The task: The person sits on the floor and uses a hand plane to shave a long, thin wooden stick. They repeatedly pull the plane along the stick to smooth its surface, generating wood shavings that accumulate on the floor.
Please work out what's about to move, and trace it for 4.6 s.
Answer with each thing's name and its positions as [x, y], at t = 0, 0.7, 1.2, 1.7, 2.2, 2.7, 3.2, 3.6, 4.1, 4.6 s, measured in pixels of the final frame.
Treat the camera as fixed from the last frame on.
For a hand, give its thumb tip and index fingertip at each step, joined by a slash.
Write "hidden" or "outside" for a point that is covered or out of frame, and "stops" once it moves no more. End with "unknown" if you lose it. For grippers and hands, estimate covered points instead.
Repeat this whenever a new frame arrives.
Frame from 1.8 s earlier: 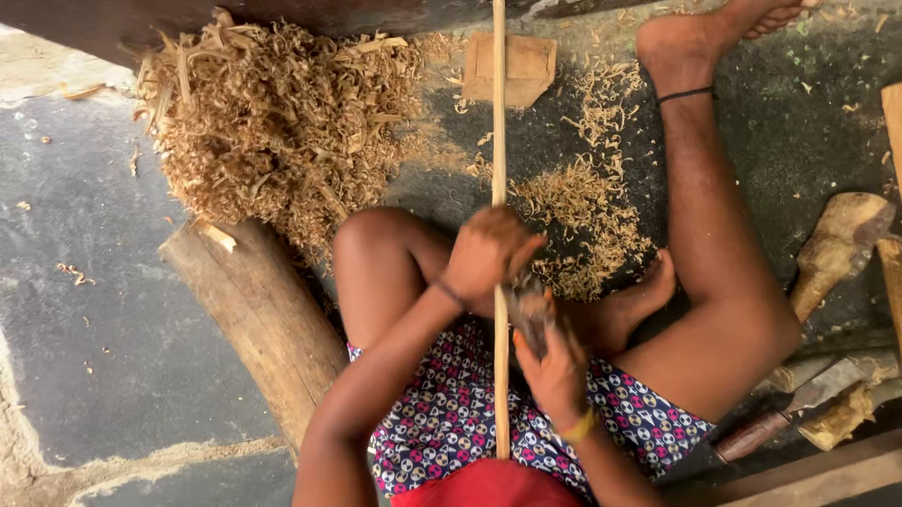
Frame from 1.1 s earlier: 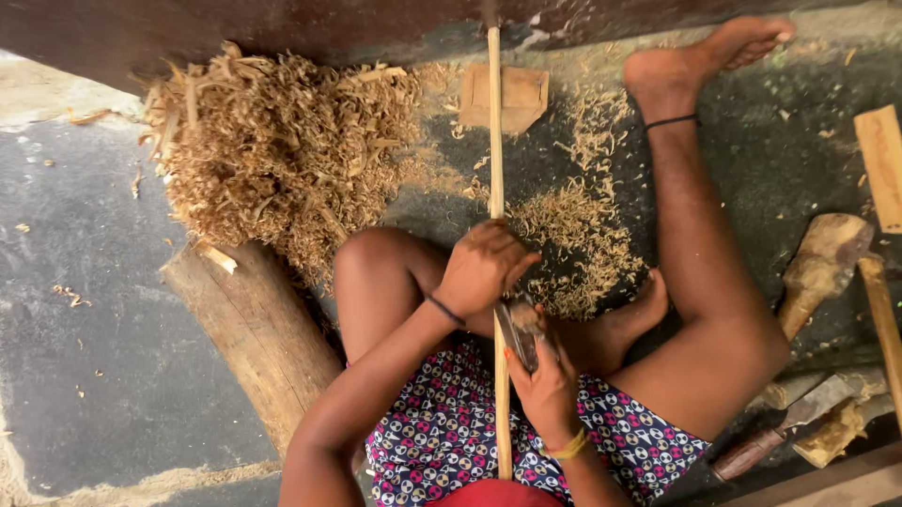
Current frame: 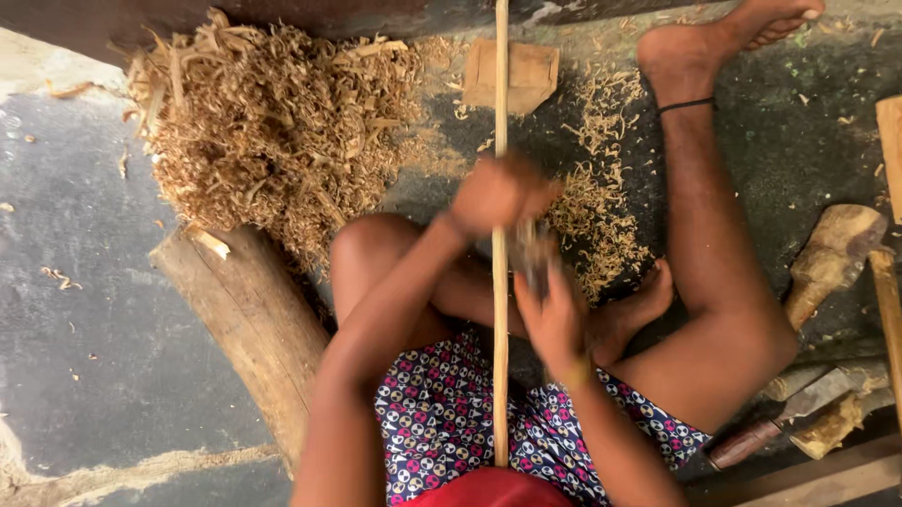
metal hand plane: [526, 242] [522, 316] [522, 181] [520, 313] [516, 207] [525, 261] [512, 241] [526, 221] [511, 235] [531, 180]
left hand: [543, 193]/[531, 193] [558, 263]/[530, 269] [557, 127]/[537, 137] [553, 262]/[537, 262] [548, 164]/[525, 172] [555, 223]/[556, 218] [540, 201]/[519, 204] [557, 184]/[540, 187] [543, 187]/[533, 192] [567, 127]/[543, 139]
right hand: [518, 276]/[533, 250] [514, 350]/[528, 332] [513, 219]/[531, 193] [514, 340]/[530, 318] [506, 247]/[521, 220] [516, 297]/[534, 274] [507, 276]/[520, 250] [519, 265]/[533, 243] [506, 268]/[523, 247] [521, 217]/[537, 196]

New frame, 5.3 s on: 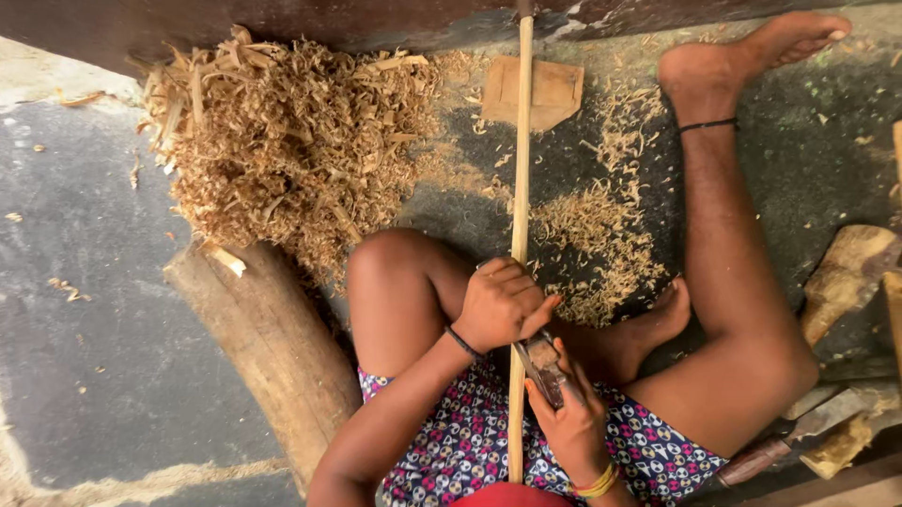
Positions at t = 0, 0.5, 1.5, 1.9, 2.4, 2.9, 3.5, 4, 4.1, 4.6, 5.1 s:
metal hand plane: [534, 349] [546, 144] [544, 184] [529, 333] [538, 142] [529, 320] [537, 151] [543, 263] [552, 199] [555, 256] [546, 198]
left hand: [560, 297]/[529, 308] [579, 77]/[563, 96] [569, 117]/[551, 131] [552, 277]/[527, 291] [559, 69]/[545, 84] [554, 261]/[525, 277] [564, 85]/[557, 92] [561, 196]/[540, 210] [566, 133]/[553, 140] [578, 196]/[570, 194] [566, 130]/[565, 133]
right hand: [532, 379]/[555, 346] [538, 194]/[559, 169] [537, 229]/[561, 193] [529, 369]/[555, 333] [532, 189]/[550, 163] [524, 354]/[550, 316] [533, 193]/[547, 168] [538, 297]/[558, 263] [541, 236]/[556, 211] [541, 293]/[552, 276] [537, 236]/[552, 226]

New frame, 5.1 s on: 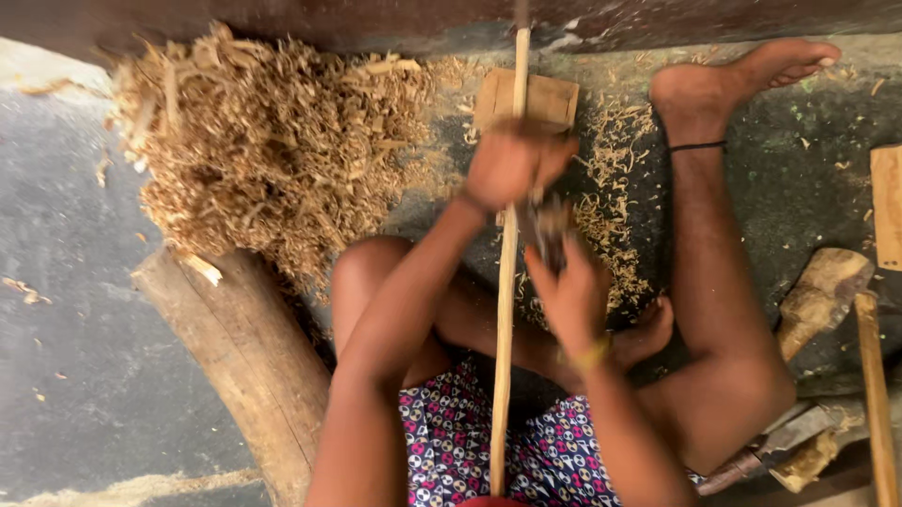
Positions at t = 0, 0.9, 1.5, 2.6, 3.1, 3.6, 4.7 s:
metal hand plane: [540, 215] [532, 330] [537, 273] [509, 350] [539, 151] [521, 342] [529, 237]
left hand: [561, 148]/[560, 151] [549, 276]/[525, 286] [569, 217]/[560, 222] [537, 293]/[508, 305] [572, 83]/[556, 97] [547, 282]/[518, 294] [564, 180]/[545, 191]
right hand: [530, 254]/[544, 244] [521, 361]/[544, 330] [521, 311]/[539, 306] [503, 378]/[531, 336] [527, 189]/[548, 173] [514, 367]/[541, 329] [516, 276]/[529, 262]

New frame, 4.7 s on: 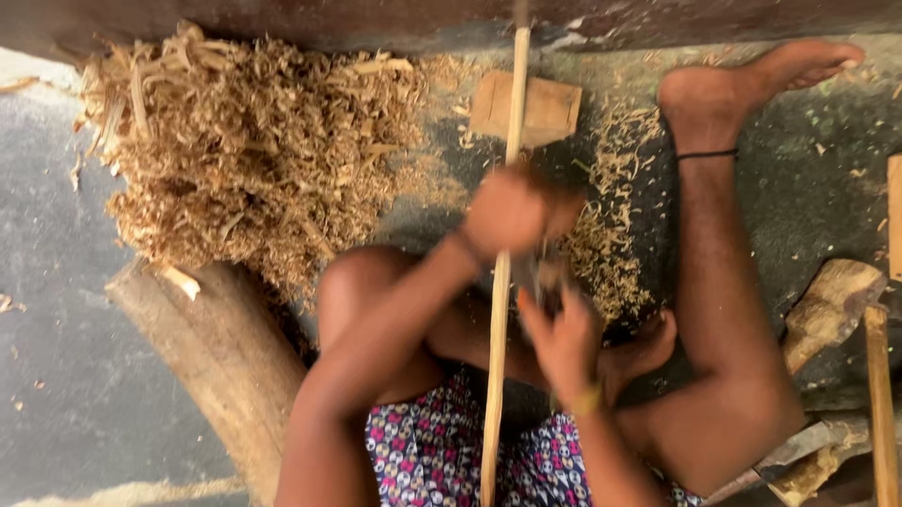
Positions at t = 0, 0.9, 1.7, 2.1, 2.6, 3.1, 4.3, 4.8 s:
metal hand plane: [537, 258] [559, 359] [573, 344] [598, 366] [592, 376] [591, 378] [579, 321] [582, 322]
left hand: [573, 200]/[554, 210] [507, 316]/[493, 284] [573, 335]/[579, 312] [581, 356]/[586, 327] [567, 380]/[590, 346] [568, 358]/[572, 349] [586, 340]/[591, 330] [585, 338]/[578, 321]
right hand: [523, 299]/[537, 284] [578, 398]/[548, 362] [592, 352]/[536, 366] [614, 373]/[555, 392] [610, 382]/[545, 399] [611, 385]/[544, 400] [591, 343]/[560, 328] [595, 346]/[563, 327]

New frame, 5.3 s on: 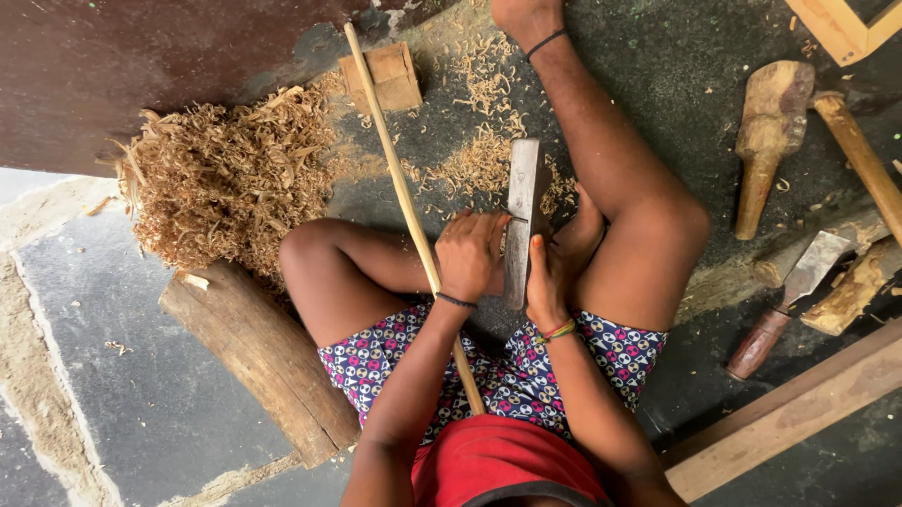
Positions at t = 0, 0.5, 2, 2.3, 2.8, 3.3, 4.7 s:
metal hand plane: [523, 224] [534, 220] [551, 206] [536, 205] [527, 209] [504, 226] [468, 257]
long thin wooden stick: [413, 220] [413, 220] [443, 206] [443, 195] [441, 198] [449, 197] [439, 200]
left hand: [503, 218]/[495, 221] [502, 224]/[473, 190] [477, 275]/[455, 250] [479, 256]/[475, 248] [472, 255]/[473, 254] [482, 262]/[480, 257] [472, 205]/[460, 219]
right hand: [540, 238]/[519, 239] [552, 233]/[519, 241] [536, 259]/[527, 240] [530, 246]/[524, 229] [518, 242]/[523, 223] [499, 254]/[508, 235] [478, 300]/[491, 258]

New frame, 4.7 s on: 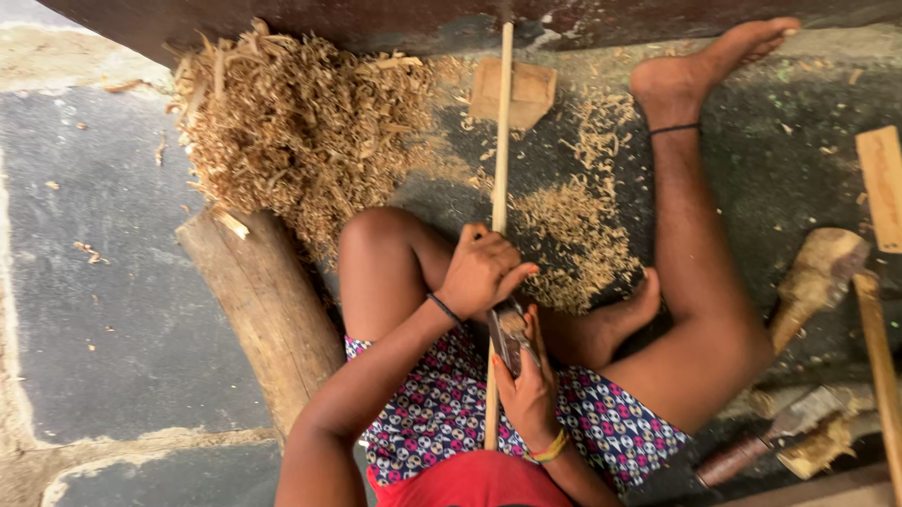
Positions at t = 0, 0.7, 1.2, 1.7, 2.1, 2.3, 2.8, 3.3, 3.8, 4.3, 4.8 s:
metal hand plane: [506, 313] [507, 335] [519, 190] [510, 331] [518, 165] [511, 200] [514, 306] [516, 222] [508, 236] [516, 276] [511, 170]
left hand: [535, 268]/[511, 273] [534, 293]/[510, 295] [562, 127]/[539, 134] [540, 281]/[511, 289] [557, 107]/[541, 115] [545, 143]/[531, 150] [542, 256]/[514, 262] [549, 166]/[538, 168] [536, 188]/[527, 191] [548, 221]/[533, 226] [544, 112]/[535, 115]
right hand: [497, 356]/[526, 320] [501, 377]/[526, 343] [511, 225]/[537, 202] [505, 365]/[526, 337] [512, 206]/[532, 183] [505, 241]/[523, 218] [505, 342]/[532, 308] [506, 256]/[528, 235] [503, 277]/[527, 251] [507, 305]/[523, 286] [503, 214]/[526, 186]

